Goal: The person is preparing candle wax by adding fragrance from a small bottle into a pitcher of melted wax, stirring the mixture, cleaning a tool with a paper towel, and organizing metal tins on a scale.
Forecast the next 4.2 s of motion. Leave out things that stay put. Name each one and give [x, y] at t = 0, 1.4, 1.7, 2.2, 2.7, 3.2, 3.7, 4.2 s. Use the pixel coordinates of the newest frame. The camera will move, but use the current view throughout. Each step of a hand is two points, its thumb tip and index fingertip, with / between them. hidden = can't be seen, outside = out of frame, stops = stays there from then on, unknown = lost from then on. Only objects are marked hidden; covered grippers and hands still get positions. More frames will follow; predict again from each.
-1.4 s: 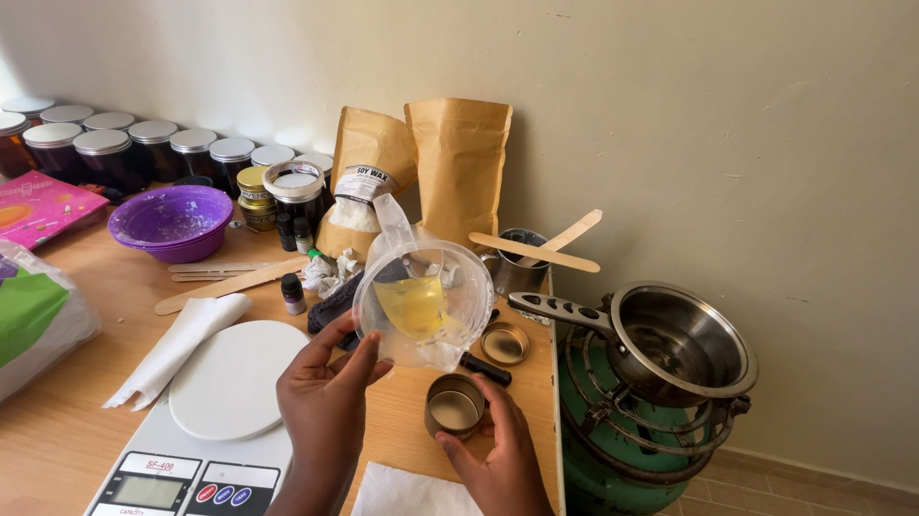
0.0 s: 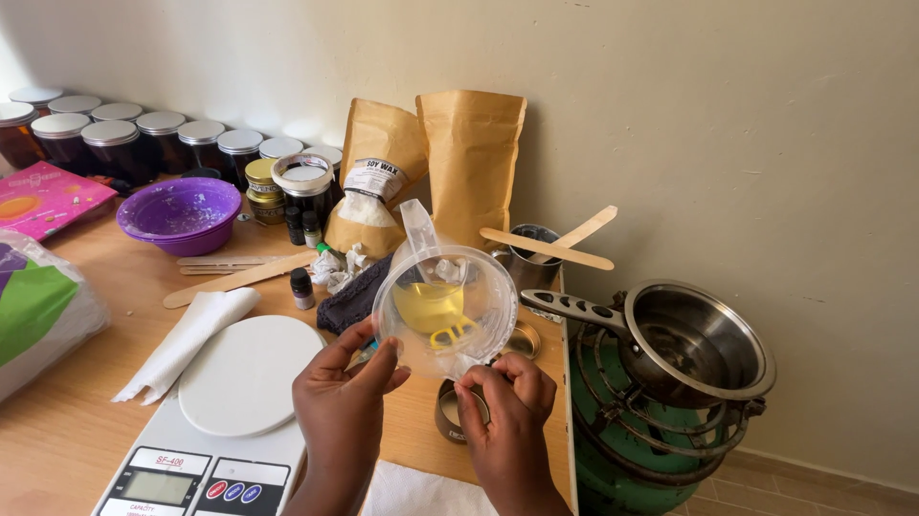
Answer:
right hand: [458, 392]/[462, 384] outside/[480, 509] [493, 512]/[486, 503] [531, 511]/outside outside [521, 365]/[522, 345] [516, 361]/[529, 326] [513, 363]/[523, 333]

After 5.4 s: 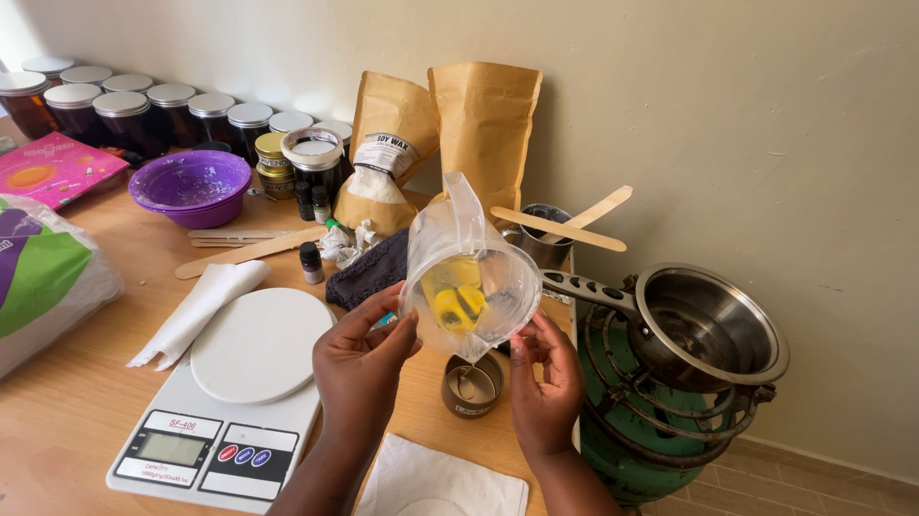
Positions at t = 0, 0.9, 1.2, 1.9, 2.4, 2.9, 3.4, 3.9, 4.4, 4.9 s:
clear plastic pitcher: [470, 280] [472, 278] [472, 277] [474, 275] [475, 272] [477, 268] [481, 267] [482, 264] stops
left hand: [413, 316]/[409, 298] [416, 317]/[412, 303] [416, 317]/[414, 303] [418, 318]/[416, 306] [419, 318]/[418, 308] [421, 318]/[417, 311] [422, 321]/[420, 315] [422, 323]/[417, 319] [424, 326]/[422, 324] [426, 329]/[421, 327]
right hand: [516, 343]/[535, 315] [517, 344]/[536, 316] [518, 345]/[537, 316] [518, 345]/[538, 317] [518, 346]/[540, 319] [520, 346]/[542, 321] [520, 346]/[542, 323] [521, 347]/[541, 327] stops

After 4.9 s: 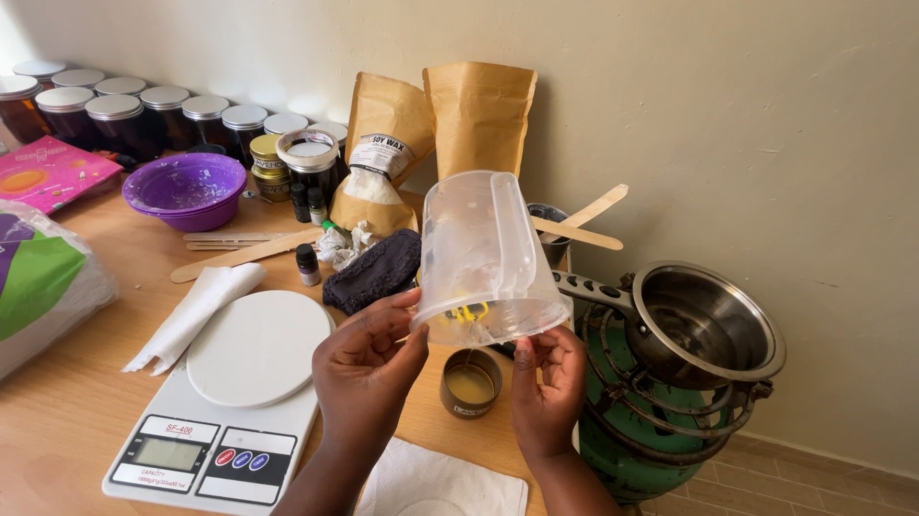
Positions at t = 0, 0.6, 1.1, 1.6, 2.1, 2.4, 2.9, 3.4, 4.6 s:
clear plastic pitcher: [484, 261] [485, 262] [488, 262] [489, 260] [491, 259] [492, 257] [493, 257] [494, 256] [453, 276]
left hand: [423, 329]/[418, 327] [424, 329]/[419, 329] [425, 329]/[421, 333] [426, 331]/[420, 329] [427, 332]/[420, 333] [426, 332]/[422, 332] [427, 334]/[421, 334] [428, 332]/[420, 334] [399, 308]/[390, 292]

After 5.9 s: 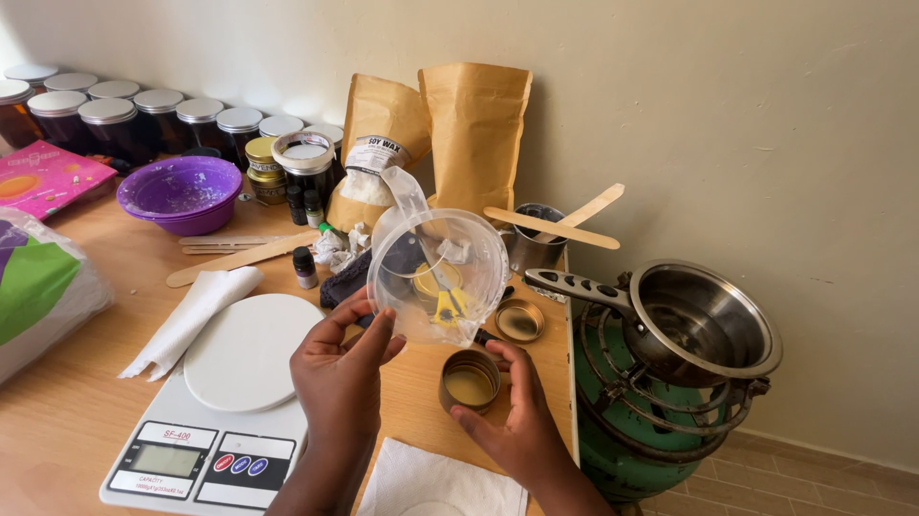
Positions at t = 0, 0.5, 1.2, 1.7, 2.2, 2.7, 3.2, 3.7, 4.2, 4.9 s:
clear plastic pitcher: [437, 271] [442, 267] [442, 275] [445, 276] [441, 271] [435, 268] [433, 267] [433, 268] [435, 268] [383, 313]
small round metal tin: [470, 383] [471, 384] [471, 384] [478, 374] [482, 372] [489, 369] [493, 366] [494, 366] [493, 368] [466, 383]
left hand: [389, 311]/[380, 310] [396, 314]/[386, 315] [393, 313]/[387, 314] [396, 314]/[389, 314] [396, 312]/[389, 316] [390, 311]/[381, 319] [392, 312]/[383, 320] [396, 314]/[387, 321] [396, 313]/[388, 321] [318, 305]/[324, 322]
right hand: [457, 409]/[489, 346] [453, 411]/[486, 343] [453, 411]/[489, 342] [461, 404]/[500, 343] [465, 402]/[512, 338] [469, 395]/[519, 335] [474, 395]/[526, 339] [475, 394]/[526, 338] [474, 392]/[522, 337] [455, 411]/[488, 349]

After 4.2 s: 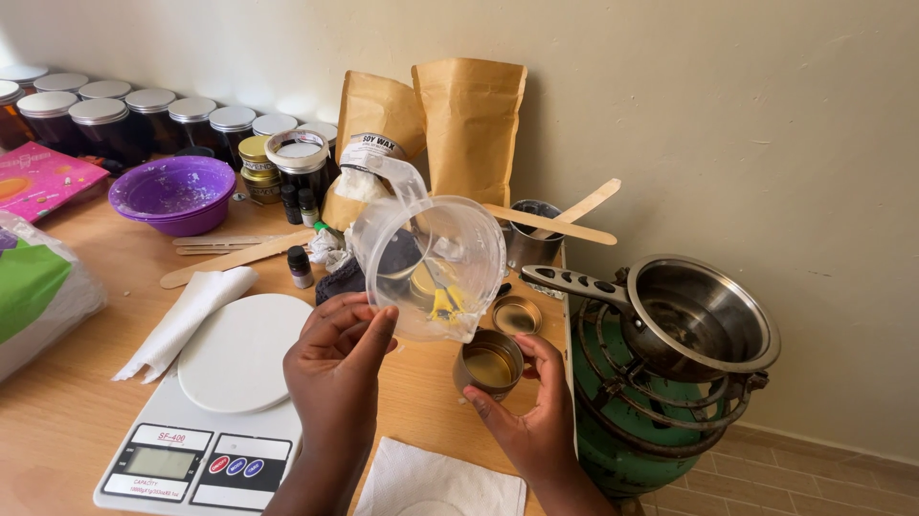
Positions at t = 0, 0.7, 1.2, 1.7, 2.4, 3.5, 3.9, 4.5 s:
clear plastic pitcher: [429, 265] [378, 312] [373, 302] stops
small round metal tin: [488, 365] [463, 381] [465, 383] [466, 384] [472, 390] [471, 390] [468, 397] [470, 417]
yellow-handled scissors: [444, 297] [444, 297] [444, 297] [444, 297] [444, 297] [459, 327] [466, 342] [466, 349]
left hand: [390, 312]/[382, 319] [312, 304]/[317, 321] [309, 305]/[313, 328] [311, 305]/[310, 328] [307, 303]/[305, 334] [311, 307]/[310, 329] [305, 305]/[306, 324] [304, 305]/[303, 327]
right hand: [471, 390]/[519, 334] [452, 410]/[484, 347] [455, 413]/[480, 354] [452, 417]/[483, 346] [445, 421]/[488, 335] [445, 420]/[489, 336] [442, 432]/[482, 340] [439, 456]/[471, 362]

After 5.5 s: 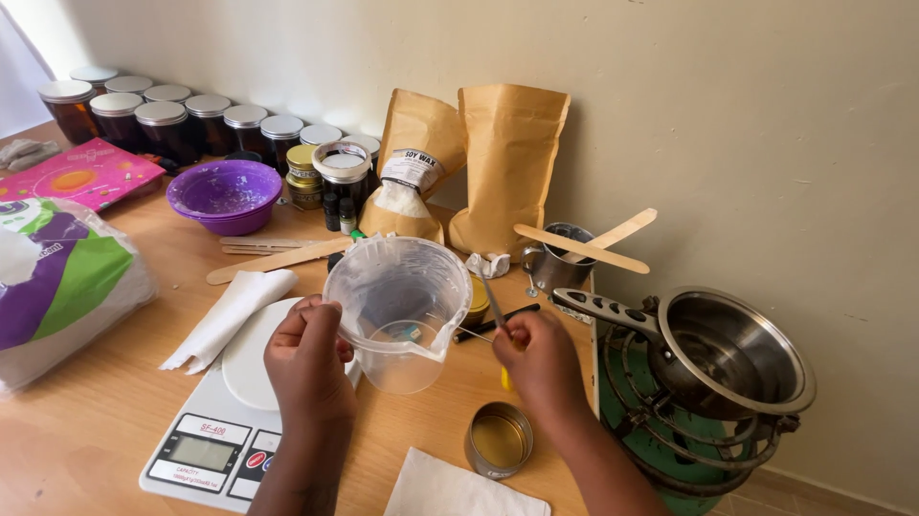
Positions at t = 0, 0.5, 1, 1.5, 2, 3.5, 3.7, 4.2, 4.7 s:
clear plastic pitcher: [398, 310] [400, 308] [413, 320] [424, 324] [429, 326] stops
small round metal tin: [498, 440] [498, 440] [498, 440] [500, 438] [506, 428] [516, 412] stops
yellow-handled scissors: [503, 330] [501, 310] [500, 291] stops
left hand: [334, 310]/[330, 340] [336, 309]/[332, 338] [356, 311]/[353, 338] [368, 315]/[364, 340] [370, 312]/[371, 330] [374, 314]/[372, 336] [375, 313]/[374, 332] stops
right hand: [498, 331]/[501, 340] [466, 295]/[467, 302] [536, 386]/[529, 355] [484, 471]/[516, 386] [485, 457]/[529, 373] [494, 442]/[546, 365] [495, 443]/[550, 366] [494, 443]/[550, 364] [496, 439]/[556, 361]

